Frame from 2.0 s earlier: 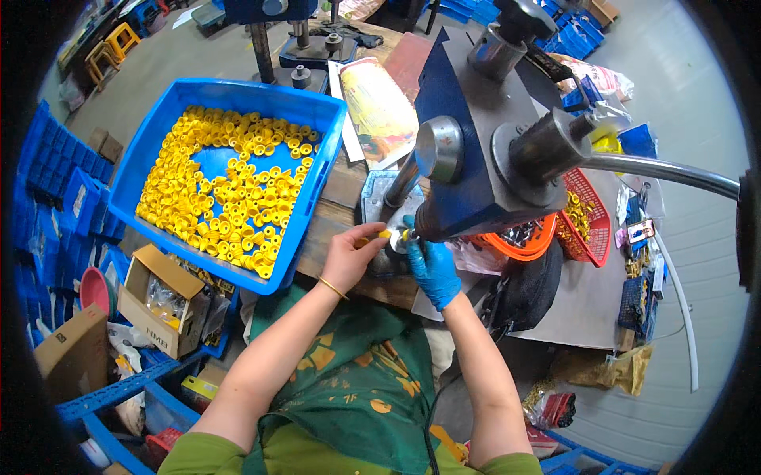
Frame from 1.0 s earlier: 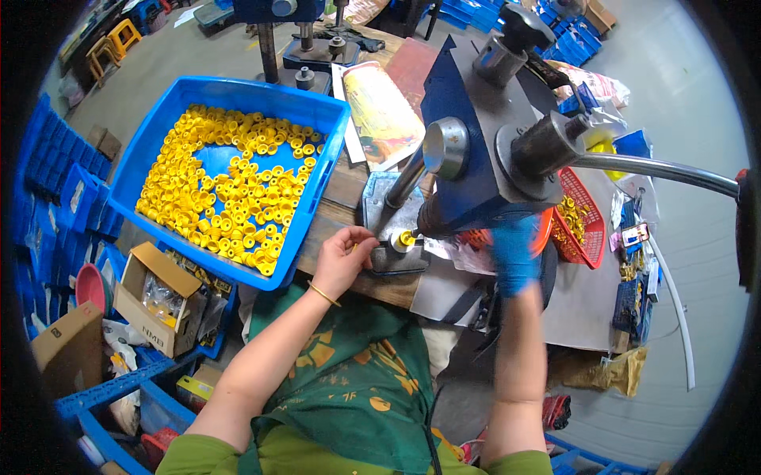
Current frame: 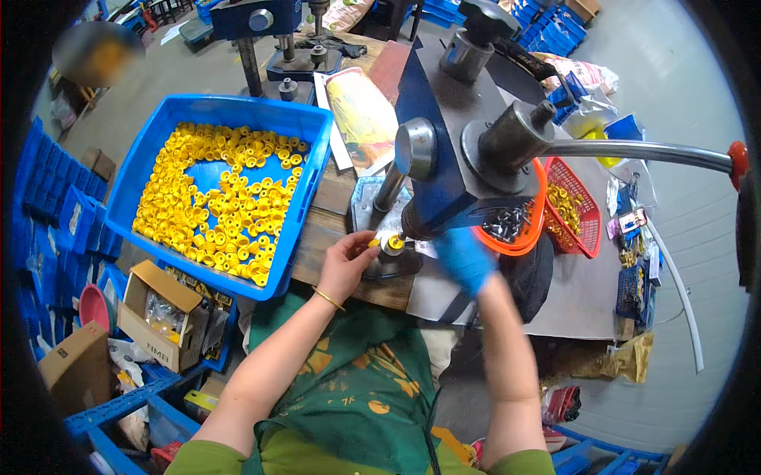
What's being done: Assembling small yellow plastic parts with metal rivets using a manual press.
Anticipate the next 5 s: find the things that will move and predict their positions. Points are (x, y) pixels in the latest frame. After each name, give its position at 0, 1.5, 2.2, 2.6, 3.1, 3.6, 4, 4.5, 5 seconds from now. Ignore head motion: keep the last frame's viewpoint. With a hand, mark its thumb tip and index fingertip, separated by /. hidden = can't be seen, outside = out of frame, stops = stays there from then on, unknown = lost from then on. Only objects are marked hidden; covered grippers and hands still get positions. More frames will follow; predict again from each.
metal press lever with red knob: (648, 150) (648, 150) (648, 150) (635, 148) (576, 262) (645, 148) (645, 148) (645, 148) (640, 153)
handful of yellow plastic caps: hidden (272, 196) (236, 191) (261, 204) (323, 234) (358, 245) (383, 244) (347, 245) (353, 255)
yellow cap and rivet assembly: (375, 242) (390, 243) (390, 243) (390, 243) (390, 243) (391, 240) (427, 245) (396, 239) (397, 242)
left hand: (375, 249)/(374, 235) (290, 218)/(288, 201) (234, 168)/(246, 171) (257, 180)/(270, 178) (324, 203)/(337, 202) (377, 250)/(375, 239) (396, 250)/(384, 240) (369, 247)/(364, 231) (362, 231)/(365, 225)
right hand: (435, 238)/(435, 237) (429, 247)/(432, 240) (396, 249)/(397, 235) unknown

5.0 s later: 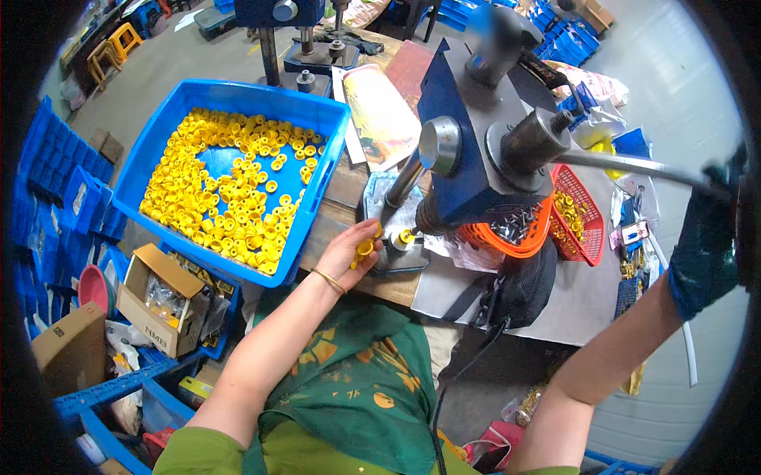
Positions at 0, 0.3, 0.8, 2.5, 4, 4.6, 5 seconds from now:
metal press lever with red knob: (648, 167) (532, 273) (653, 160) stops
handful of yellow plastic caps: (364, 248) (374, 244) (372, 240) (356, 251) (361, 254) (387, 243) (380, 237)
left hand: (374, 225)/(377, 220) (382, 228)/(384, 223) (389, 238)/(386, 229) (365, 239)/(369, 228) (370, 241)/(375, 230) (397, 248)/(396, 237) (393, 244)/(390, 232)

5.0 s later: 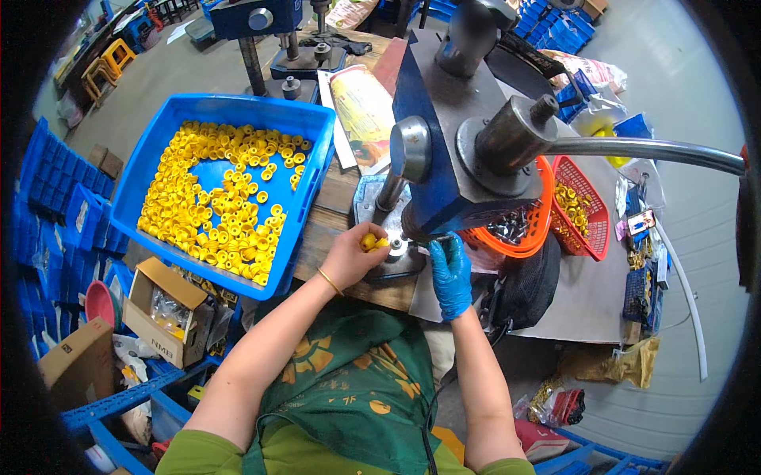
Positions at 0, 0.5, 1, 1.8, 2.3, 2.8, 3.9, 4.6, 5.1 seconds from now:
metal press lever with red knob: (652, 148) (652, 148) (652, 148) (652, 148) (544, 279) (658, 152) (658, 152) (658, 152) (634, 191)
handful of yellow plastic caps: (373, 242) (384, 244) (385, 241) (348, 249) (362, 250) (356, 246) (366, 238) (353, 261) (363, 257)
left hand: (387, 249)/(383, 237) (395, 249)/(392, 236) (395, 251)/(395, 236) (361, 235)/(363, 229) (377, 238)/(378, 235) (373, 242)/(370, 237) (385, 242)/(381, 238) (362, 243)/(365, 239) (375, 246)/(377, 239)
right hand: (431, 247)/(437, 235) (433, 246)/(436, 236) (423, 254)/(432, 238) (431, 237)/(439, 218) (543, 349)/(556, 295) (466, 236)/(472, 223) (512, 202)/(514, 197) (401, 248)/(404, 241) unknown

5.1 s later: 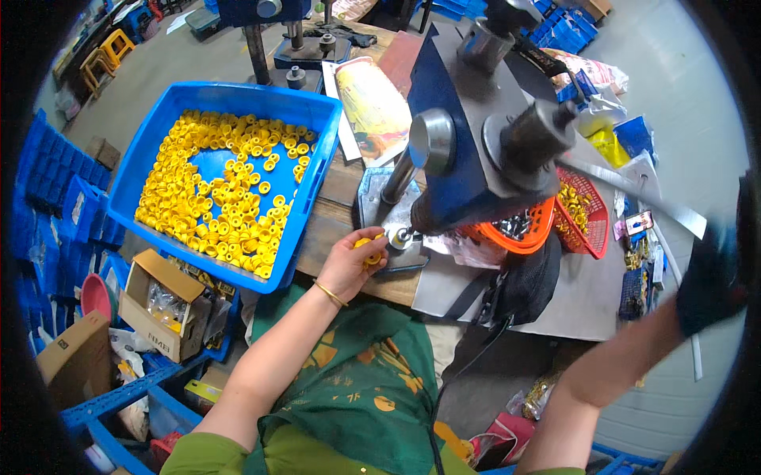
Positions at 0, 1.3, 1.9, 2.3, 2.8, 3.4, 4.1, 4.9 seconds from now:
metal press lever with red knob: (640, 195) (664, 157) (664, 157) (636, 212) (650, 200) (662, 156) stops
handful of yellow plastic caps: (369, 251) (388, 241) (359, 240) (367, 246) (376, 247) (377, 232) (390, 238) (364, 230)
yellow cap and rivet assembly: (403, 236) (426, 242) (408, 234) (408, 234) (408, 234) (534, 187) hidden hidden
left hand: (381, 240)/(383, 233) (404, 243)/(398, 231) (370, 233)/(370, 220) (378, 234)/(379, 225) (382, 227)/(387, 222) (392, 237)/(386, 229) (403, 246)/(398, 228) (383, 230)/(381, 220)

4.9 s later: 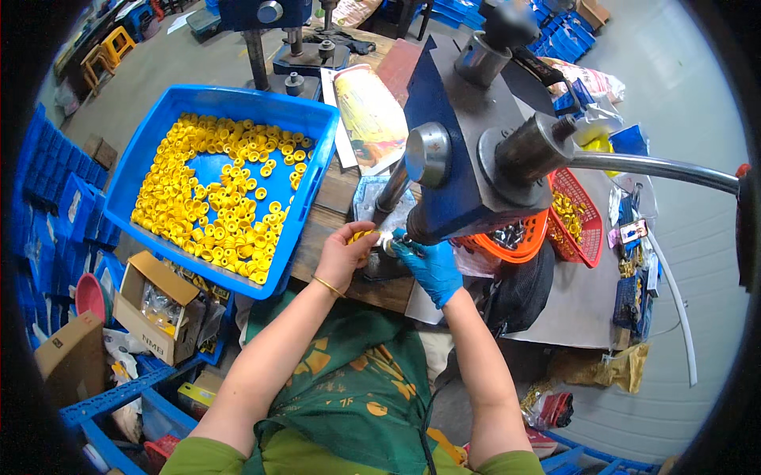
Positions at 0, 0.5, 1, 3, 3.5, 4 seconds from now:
metal press lever with red knob: (656, 165) (636, 213) (636, 217) (528, 281) (653, 162) (653, 162)
handful of yellow plastic caps: (358, 237) (359, 243) (362, 238) (360, 248) (360, 247) (393, 247)
yellow cap and rivet assembly: (391, 242) (391, 242) (391, 242) (391, 242) (391, 242) (581, 209)
left hand: (377, 237)/(375, 228) (379, 242)/(377, 234) (379, 239)/(374, 230) (363, 227)/(368, 228) (375, 239)/(376, 232) (398, 254)/(397, 239)
right hand: (400, 250)/(401, 236) (650, 282)/(658, 260) (667, 277)/(669, 252) (508, 338)/(522, 283) (417, 258)/(419, 244) (573, 212)/(583, 204)

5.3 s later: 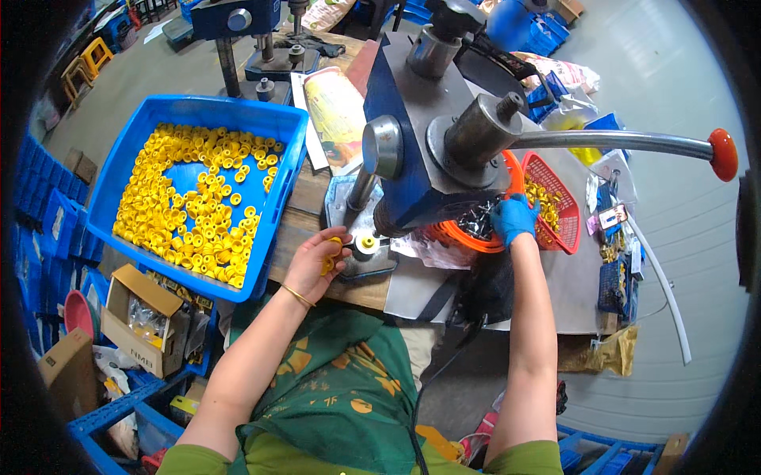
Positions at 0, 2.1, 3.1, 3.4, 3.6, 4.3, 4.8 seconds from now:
metal press lever with red knob: (624, 140) (624, 140) (624, 140) (624, 140) (587, 218) (605, 141) (605, 141)
handful of yellow plastic caps: (329, 254) (330, 255) (322, 257) (321, 262) (329, 257) (336, 262) (342, 240)
yellow cap and rivet assembly: (367, 242) (367, 242) (374, 239) (371, 240) (371, 240) (371, 240) (521, 194)
left hand: (338, 244)/(342, 229) (342, 238)/(348, 230) (323, 237)/(334, 224) (325, 240)/(335, 238) (334, 242)/(345, 232) (343, 242)/(347, 230) (353, 247)/(349, 232)
right hand: (494, 211)/(499, 214) (424, 240)/(426, 232) (369, 249)/(373, 229) (587, 188)/(591, 152) (617, 303)/(630, 268) (427, 235)/(428, 224) (514, 195)/(521, 187)

